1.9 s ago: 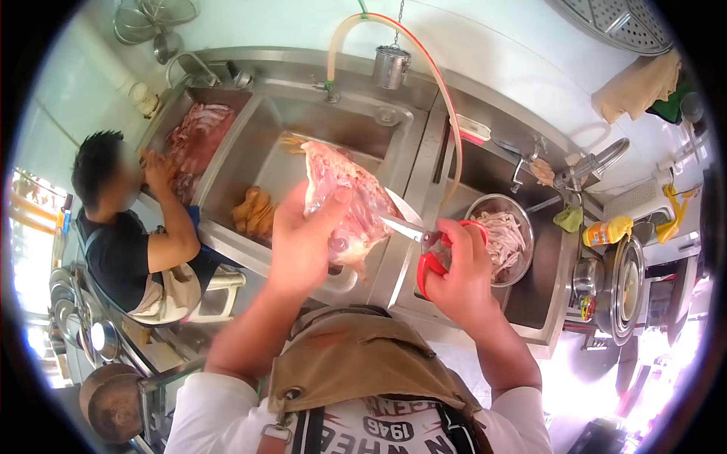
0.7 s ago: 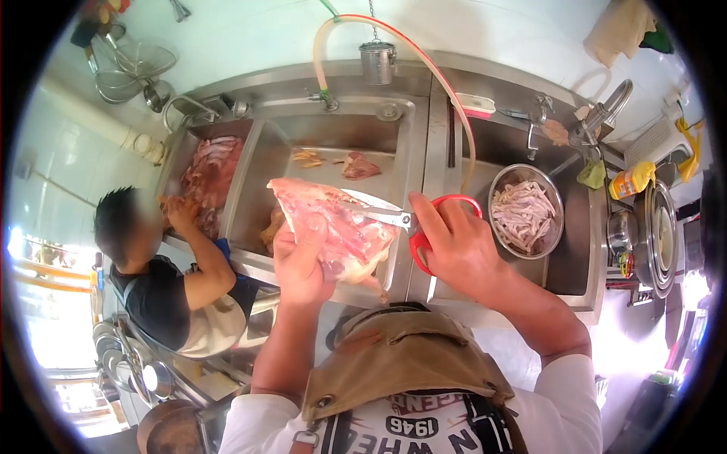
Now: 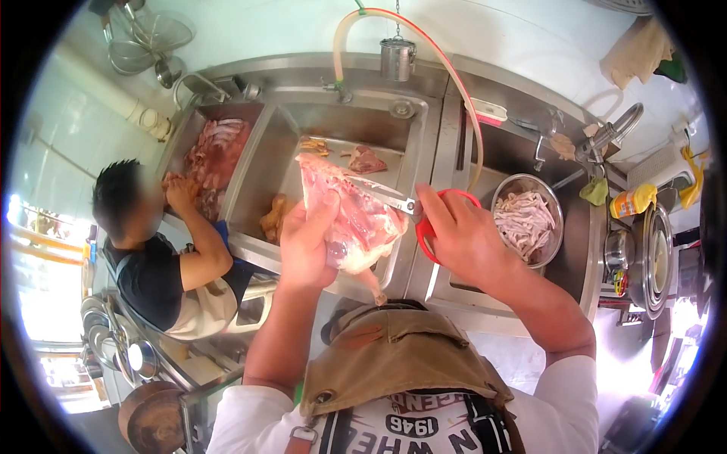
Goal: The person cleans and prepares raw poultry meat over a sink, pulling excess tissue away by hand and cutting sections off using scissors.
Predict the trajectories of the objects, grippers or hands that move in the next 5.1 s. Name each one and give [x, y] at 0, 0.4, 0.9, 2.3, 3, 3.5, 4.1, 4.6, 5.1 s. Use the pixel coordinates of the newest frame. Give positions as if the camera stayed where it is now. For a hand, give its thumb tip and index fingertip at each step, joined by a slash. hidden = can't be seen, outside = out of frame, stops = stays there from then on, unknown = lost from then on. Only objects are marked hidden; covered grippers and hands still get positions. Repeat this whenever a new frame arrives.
red-handled scissors: [413, 208] [404, 197] [410, 205] [407, 201] [401, 195] [395, 197] [369, 185] [368, 173] [354, 184]
raw poultry leg: [354, 221] [352, 219] [351, 219] [346, 215] [359, 213] [360, 221] [342, 216] [341, 217] [334, 220]
left hand: [328, 200]/[343, 192] [330, 199]/[346, 193] [330, 200]/[345, 194] [326, 194]/[340, 192] [343, 196]/[353, 191] [349, 203]/[358, 199] [336, 202]/[343, 201] [340, 206]/[346, 210] [330, 206]/[337, 214]
right hand: [427, 225]/[423, 191] [419, 215]/[411, 174] [422, 231]/[418, 182] [425, 221]/[411, 183] [415, 212]/[412, 169] [414, 216]/[412, 174] [385, 199]/[379, 156] [385, 194]/[372, 158] [371, 192]/[365, 172]

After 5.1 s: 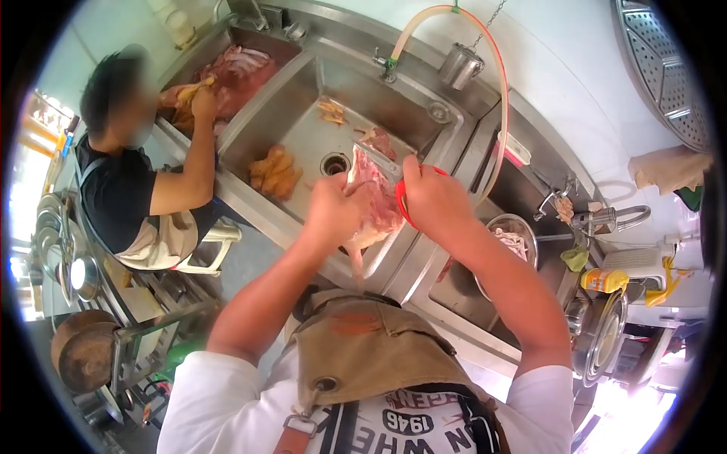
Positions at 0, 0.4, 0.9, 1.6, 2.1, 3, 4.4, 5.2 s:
red-handled scissors: [398, 174] [400, 147] [411, 178] [428, 182] [417, 191] [417, 190] [433, 190] [435, 218]
raw poultry leg: [370, 204] [351, 199] [374, 213] [383, 226] [387, 223] [386, 221] [376, 217] [384, 216]
left hand: [373, 189]/[374, 199] [344, 185]/[351, 184] [353, 157]/[373, 180] [380, 195]/[387, 197] [388, 204]/[395, 198] [385, 197]/[391, 195] [364, 185]/[374, 183] [370, 184]/[380, 184]
right hand: [412, 188]/[413, 166] [400, 158]/[406, 136] [394, 196]/[393, 179] [403, 205]/[414, 168] [425, 212]/[434, 168] [431, 208]/[434, 168] [432, 212]/[437, 179] [438, 232]/[446, 198]

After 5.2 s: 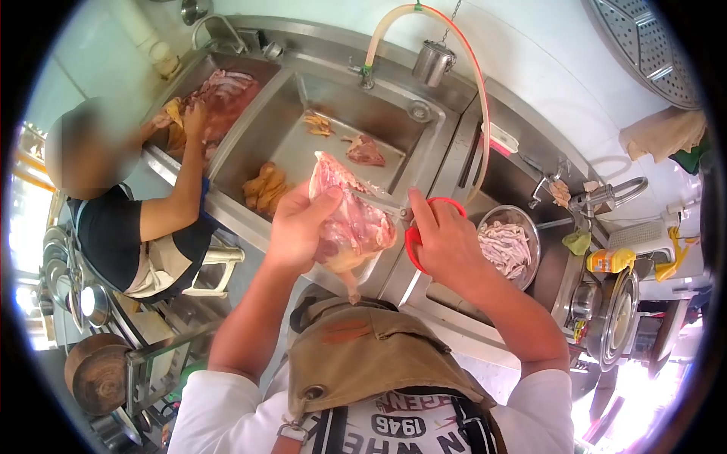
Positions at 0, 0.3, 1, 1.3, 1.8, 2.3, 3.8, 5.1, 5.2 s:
red-handled scissors: [407, 215] [400, 206] [388, 213] [401, 204] [401, 199] [382, 180] [329, 163] [458, 232] [514, 256]
raw poultry leg: [351, 218] [349, 218] [323, 203] [330, 203] [332, 204] [332, 206] [315, 196] [343, 221] [386, 232]
left hand: [333, 188]/[345, 187] [331, 186]/[343, 185] [300, 177]/[307, 168] [309, 186]/[314, 170] [302, 172]/[312, 165] [313, 174]/[323, 170] [298, 169]/[310, 168] [332, 178]/[342, 210] [378, 185]/[390, 211]
right hand: [414, 228]/[415, 193] [409, 223]/[406, 196] [397, 240]/[402, 199] [404, 236]/[408, 193] [402, 223]/[404, 193] [390, 211]/[394, 178] [360, 197]/[359, 178] [387, 240]/[390, 227] [417, 252]/[414, 235]

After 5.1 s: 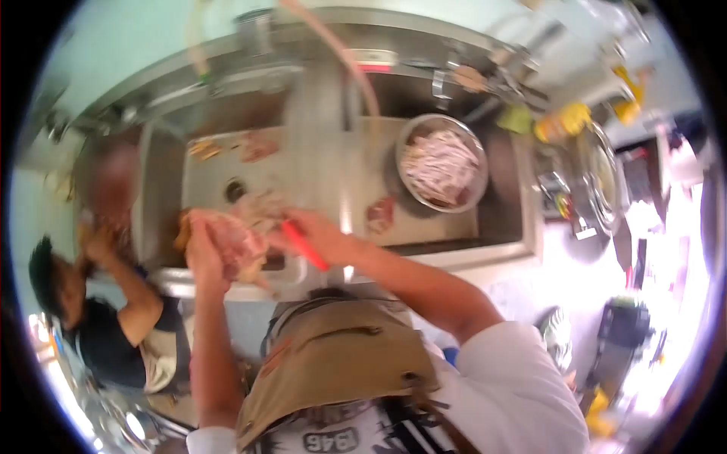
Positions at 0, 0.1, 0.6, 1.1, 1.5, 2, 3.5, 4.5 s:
red-handled scissors: [284, 225] [322, 221] [428, 192] [417, 214] [490, 236] [528, 235] [528, 247] [528, 247]
raw poultry leg: [235, 244] [273, 233] [410, 201] [382, 224] [382, 224] [382, 224] hidden hidden
raw poultry leg: hidden hidden hidden hidden hidden [262, 234] [238, 194] [185, 220]
left hand: [196, 216]/[221, 239] [233, 197]/[262, 211] [275, 210]/[272, 218] [250, 231]/[242, 226] [259, 206]/[247, 199] [244, 213]/[235, 214] [235, 253]/[214, 216] [174, 254]/[178, 222]
right hand: [276, 242]/[280, 222] [305, 240]/[301, 219] [419, 200]/[423, 189] [414, 226]/[420, 222] [472, 235]/[491, 236] [522, 234]/[531, 237] [250, 161]/[237, 159] [217, 247]/[201, 212]

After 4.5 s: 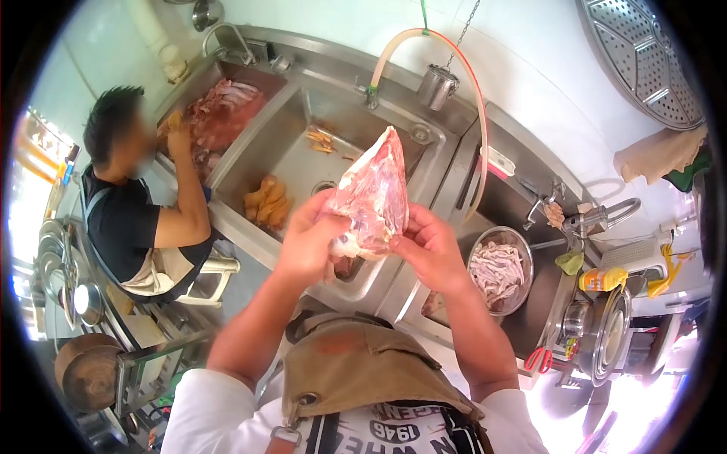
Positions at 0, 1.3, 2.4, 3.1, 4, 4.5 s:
raw poultry leg: [371, 201] [375, 226] [391, 230] [392, 233] [394, 210] [388, 210]
left hand: [343, 218]/[352, 196] [361, 186]/[374, 181] [369, 194]/[362, 183] [374, 199]/[362, 182] [377, 186]/[370, 170] [371, 180]/[365, 163]
right hand: [392, 238]/[386, 205] [396, 201]/[387, 198] [418, 218]/[419, 207] [420, 215]/[419, 206] [419, 212]/[423, 201] [413, 208]/[416, 198]

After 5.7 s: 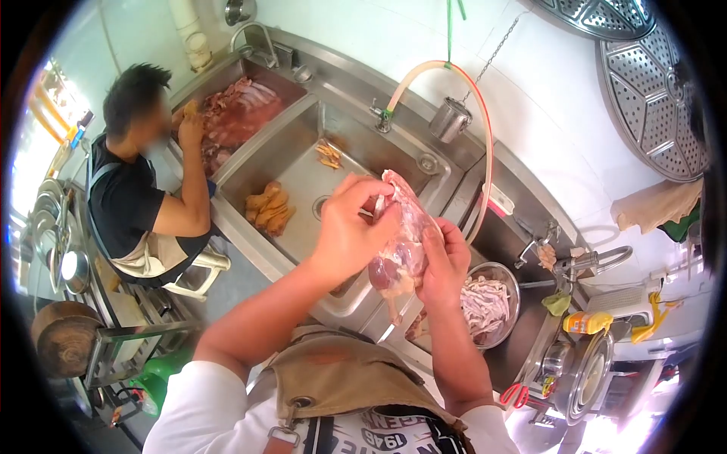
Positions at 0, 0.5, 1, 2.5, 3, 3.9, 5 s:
raw poultry leg: [400, 241] [399, 239] [409, 240] [368, 217] [368, 220] [381, 227] [374, 222]
left hand: [396, 211]/[390, 195] [391, 209]/[385, 202] [392, 199]/[389, 188] [392, 225]/[395, 201] [387, 236]/[399, 209] [396, 247]/[411, 217] [388, 235]/[403, 203]
right hand: [429, 230]/[426, 223] [428, 221]/[423, 218] [439, 220]/[429, 218] [384, 206]/[377, 194] [386, 214]/[386, 210] [391, 222]/[381, 203] [392, 206]/[395, 192]

